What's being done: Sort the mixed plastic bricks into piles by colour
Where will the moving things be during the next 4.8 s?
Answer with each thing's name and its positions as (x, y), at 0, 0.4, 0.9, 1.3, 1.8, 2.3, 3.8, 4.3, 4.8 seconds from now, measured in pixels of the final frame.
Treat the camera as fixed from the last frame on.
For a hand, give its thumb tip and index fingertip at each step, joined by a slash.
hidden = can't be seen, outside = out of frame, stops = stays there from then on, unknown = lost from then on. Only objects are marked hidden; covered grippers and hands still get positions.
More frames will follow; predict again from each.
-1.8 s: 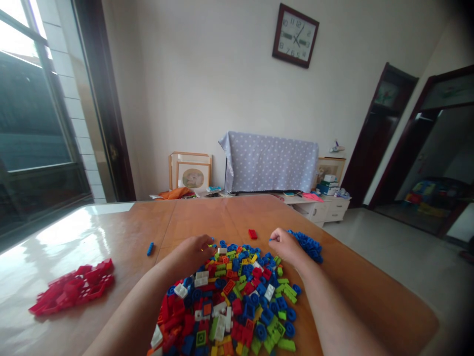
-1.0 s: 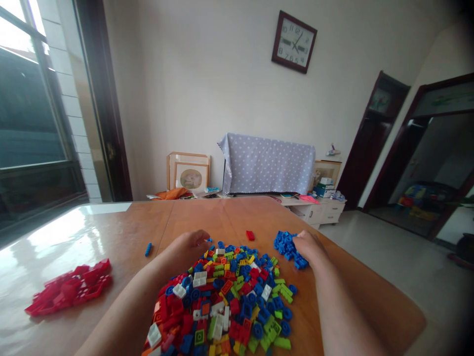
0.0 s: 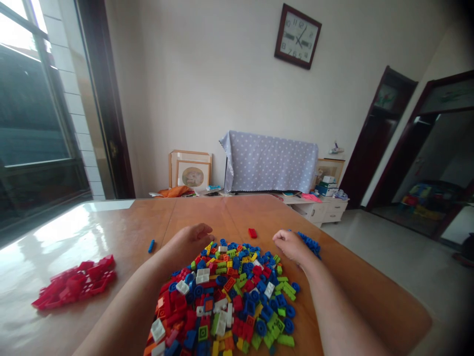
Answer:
small blue brick: hidden (267, 250) (297, 220) (306, 247) (305, 242) hidden hidden hidden hidden
left hand: (218, 236)/(215, 235) (217, 236)/(214, 235) (213, 224)/(211, 221) (210, 222)/(209, 219) (215, 223)/(213, 220) (181, 211)/(182, 213) (181, 265)/(190, 260) (173, 260)/(188, 257) (175, 262)/(188, 267)
right hand: (277, 242)/(274, 243) (270, 252)/(269, 254) (300, 222)/(298, 222) (307, 247)/(307, 246) (308, 246)/(304, 243) (300, 245)/(297, 241) (223, 338)/(221, 294) outside/(163, 325) (176, 324)/(174, 300)

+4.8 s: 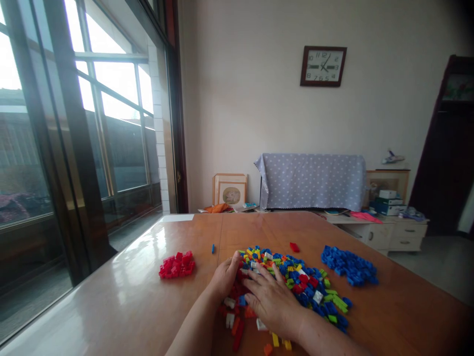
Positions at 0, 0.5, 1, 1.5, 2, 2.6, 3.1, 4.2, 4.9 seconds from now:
small blue brick: hidden hidden hidden hidden hidden hidden (272, 266) (290, 253) (352, 245)
left hand: (240, 254)/(245, 263) (249, 271)/(248, 265) (249, 268)/(246, 262) (251, 266)/(250, 258) (257, 270)/(258, 265) (262, 276)/(263, 269) (262, 275)/(264, 267) (265, 270)/(268, 263) (260, 269)/(262, 261)
right hand: (248, 294)/(241, 282) (259, 273)/(254, 264) (280, 252)/(276, 250) (303, 245)/(300, 246) (310, 245)/(306, 247) (276, 280)/(274, 270) (279, 270)/(277, 270) (294, 253)/(291, 252) (351, 245)/(352, 244)

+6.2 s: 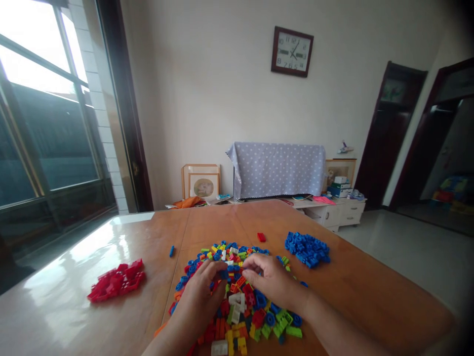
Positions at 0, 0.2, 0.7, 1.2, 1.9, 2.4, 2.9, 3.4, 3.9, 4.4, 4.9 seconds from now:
small blue brick: hidden (231, 280) (270, 247) (303, 246) hidden hidden hidden hidden hidden hidden hidden
left hand: (223, 282)/(228, 269) (224, 288)/(228, 261) (223, 282)/(223, 259) (219, 276)/(220, 264) (214, 275)/(217, 268) (220, 282)/(223, 272) (221, 281)/(224, 273) (220, 280)/(222, 270) (219, 279)/(221, 270) (221, 281)/(223, 274) (220, 282)/(224, 275)
right hand: (247, 273)/(244, 271) (233, 290)/(229, 274) (272, 251)/(270, 246) (305, 246)/(302, 243) (279, 251)/(274, 250) (252, 272)/(246, 252) (253, 262)/(248, 256) (302, 237)/(302, 233) (308, 235)/(307, 232) (266, 261)/(265, 265) (255, 261)/(248, 254)

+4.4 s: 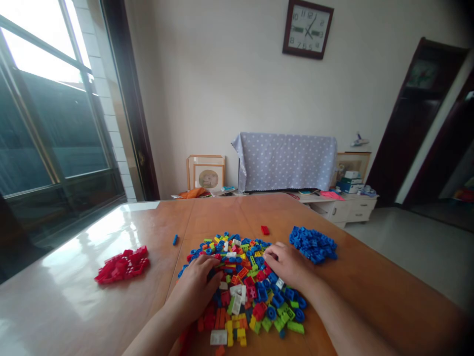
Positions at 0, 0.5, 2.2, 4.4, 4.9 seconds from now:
left hand: (221, 272)/(224, 265) (221, 272)/(225, 265) (214, 261)/(219, 260) (137, 265)/(138, 257) (157, 252)/(157, 247)
right hand: (268, 254)/(267, 258) (257, 254)/(250, 247) (260, 259)/(264, 263) (271, 251)/(267, 247) (266, 267)/(266, 264)

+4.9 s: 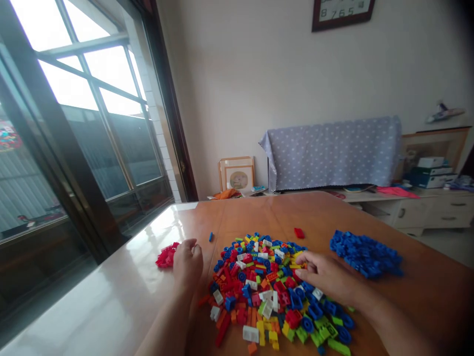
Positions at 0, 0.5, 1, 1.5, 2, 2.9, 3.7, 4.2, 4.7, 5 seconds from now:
small red brick: hidden (290, 266) (271, 282) (210, 247) hidden hidden hidden hidden hidden hidden
left hand: (198, 246)/(197, 241) (238, 258)/(241, 255) (271, 296)/(275, 281) (216, 247)/(218, 243) (178, 243)/(176, 247) (173, 249)/(172, 247) (221, 240)/(223, 245) (235, 227)/(234, 235) (267, 231)/(263, 240) (281, 245)/(272, 250)
right hand: (300, 272)/(300, 269) (290, 271)/(289, 267) (275, 291)/(269, 288) (296, 264)/(291, 253) (299, 257)/(296, 252) (301, 256)/(297, 250) (300, 250)/(295, 251) stops

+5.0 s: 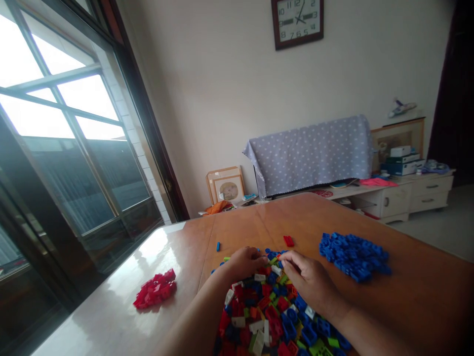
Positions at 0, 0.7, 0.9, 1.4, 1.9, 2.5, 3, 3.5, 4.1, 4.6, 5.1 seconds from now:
small blue brick: hidden hidden hidden hidden hidden (271, 283) (307, 245) hidden hidden hidden hidden
left hand: (268, 260)/(261, 267) (256, 302)/(258, 294) (239, 301)/(245, 296) (234, 293)/(238, 291) (254, 317)/(250, 279) (260, 333)/(255, 284) (258, 327)/(256, 286) (258, 330)/(255, 285) (258, 322)/(256, 286) (257, 313)/(257, 283) (257, 312)/(257, 284)
right hand: (286, 263)/(280, 264) (288, 263)/(283, 265) (288, 261)/(284, 263) (289, 263)/(285, 265) (285, 286)/(282, 280) (275, 284)/(276, 286) (309, 247)/(309, 251) (339, 259)/(342, 261) (292, 267)/(295, 271) (287, 280)/(291, 281) (333, 237)/(333, 236)

